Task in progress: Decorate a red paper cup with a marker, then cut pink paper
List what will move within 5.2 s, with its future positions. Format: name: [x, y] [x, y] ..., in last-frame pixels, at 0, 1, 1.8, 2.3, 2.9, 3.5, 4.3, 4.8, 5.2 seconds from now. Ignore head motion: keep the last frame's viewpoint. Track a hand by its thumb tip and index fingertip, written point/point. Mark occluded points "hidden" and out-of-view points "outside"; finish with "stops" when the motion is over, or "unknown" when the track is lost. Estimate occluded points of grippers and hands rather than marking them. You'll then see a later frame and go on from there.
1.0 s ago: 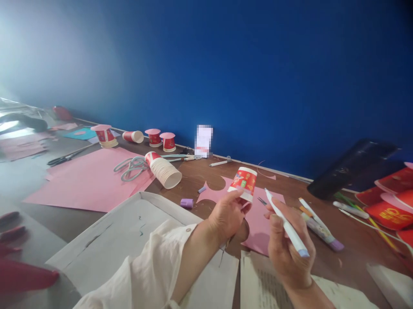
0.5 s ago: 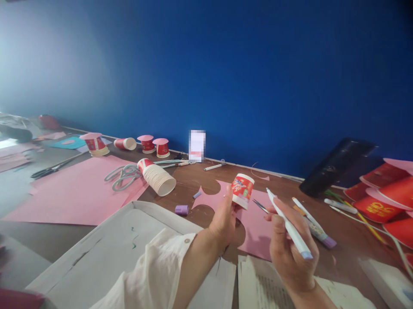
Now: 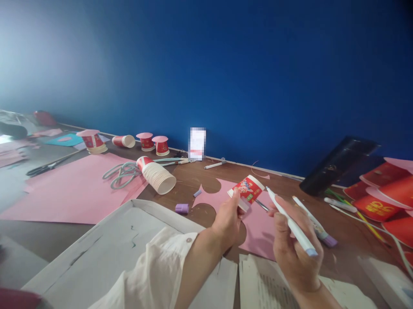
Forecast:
red patterned paper cup: [247, 191] [255, 192] [259, 195] stops
white marker with light blue end: [292, 221] [299, 215] [303, 216] [301, 214] [298, 214] [297, 216] [295, 215] [292, 215] [309, 219]
left hand: [238, 186]/[246, 196] [250, 194]/[256, 204] [257, 198]/[262, 208] [258, 199]/[263, 209] [258, 199]/[263, 208] [257, 199]/[262, 208] [258, 199]/[262, 207] [257, 198]/[262, 207] [249, 199]/[257, 206]
right hand: [275, 216]/[278, 199] [286, 209]/[282, 195] [290, 210]/[287, 198] [287, 208]/[283, 198] [285, 208]/[282, 198] [284, 208]/[280, 198] [282, 209]/[278, 199] [280, 208]/[275, 199] [292, 210]/[289, 198]

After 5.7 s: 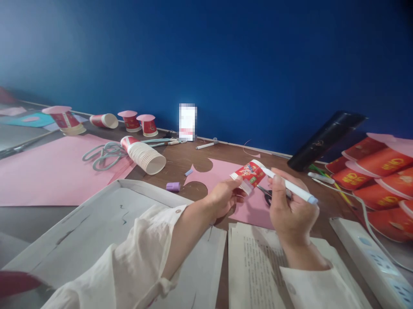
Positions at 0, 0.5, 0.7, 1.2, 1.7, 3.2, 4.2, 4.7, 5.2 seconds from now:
white marker with light blue end: [289, 185] [287, 184] [287, 184] [287, 185] [287, 185] [284, 186] [285, 188] [280, 186] [279, 186]
right hand: [276, 179]/[272, 171] [275, 178]/[271, 171] [274, 179]/[271, 171] [274, 179]/[271, 171] [275, 179]/[271, 172] [272, 180]/[268, 173] [271, 182]/[266, 174] [268, 181]/[264, 173] [268, 180]/[263, 173]

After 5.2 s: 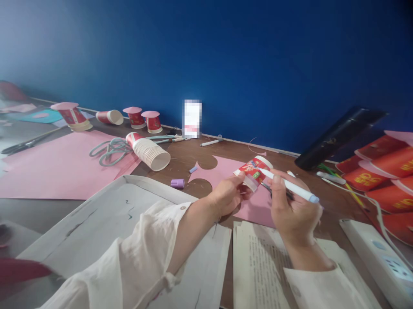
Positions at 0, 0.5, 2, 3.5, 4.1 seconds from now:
white marker with light blue end: [288, 185] [291, 186] [293, 184] [294, 184] [298, 185]
right hand: [276, 179]/[271, 171] [278, 179]/[273, 172] [280, 178]/[275, 171] [282, 178]/[277, 172] [286, 179]/[281, 170]

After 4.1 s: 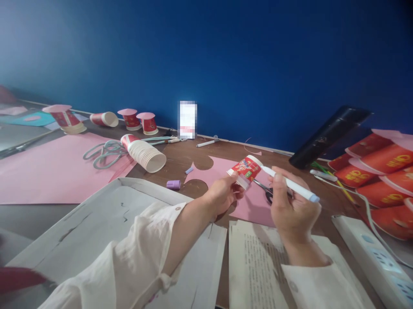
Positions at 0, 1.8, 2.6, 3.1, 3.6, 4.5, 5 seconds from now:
red patterned paper cup: [245, 171] [247, 173] [258, 176] [251, 177] [244, 174] stops
white marker with light blue end: [290, 184] [282, 183] [285, 183] [282, 179] [280, 176] [283, 186] [283, 187]
left hand: [236, 172]/[242, 176] [238, 172]/[244, 175] [244, 172]/[251, 179] [267, 191]/[259, 186] [252, 176]/[249, 178] [246, 172]/[244, 173] [247, 172]/[246, 173]
right hand: [278, 178]/[273, 170] [271, 178]/[264, 172] [279, 166]/[261, 166] [271, 168]/[254, 168] [275, 168]/[273, 162] [270, 181]/[269, 171] [269, 181]/[268, 171]

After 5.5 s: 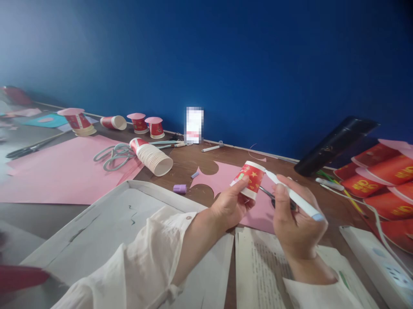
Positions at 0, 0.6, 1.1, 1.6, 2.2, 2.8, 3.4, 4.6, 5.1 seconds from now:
white marker with light blue end: [293, 195] [290, 195] [289, 194] [289, 194] [287, 193] [291, 194] [286, 193] stops
right hand: [279, 189]/[277, 177] [275, 188]/[274, 177] [275, 188]/[273, 177] [274, 187]/[273, 177] [274, 187]/[272, 179] [276, 188]/[274, 177] [274, 186]/[272, 177] [270, 188]/[265, 182] [272, 188]/[267, 181]

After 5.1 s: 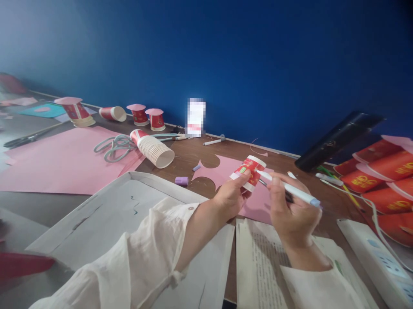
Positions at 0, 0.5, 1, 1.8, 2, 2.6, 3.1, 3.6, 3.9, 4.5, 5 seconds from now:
white marker with light blue end: [288, 187] [296, 186] [294, 185] [296, 186] [296, 186] [296, 187] [296, 187] [294, 187] [293, 187] [291, 189] [290, 190]

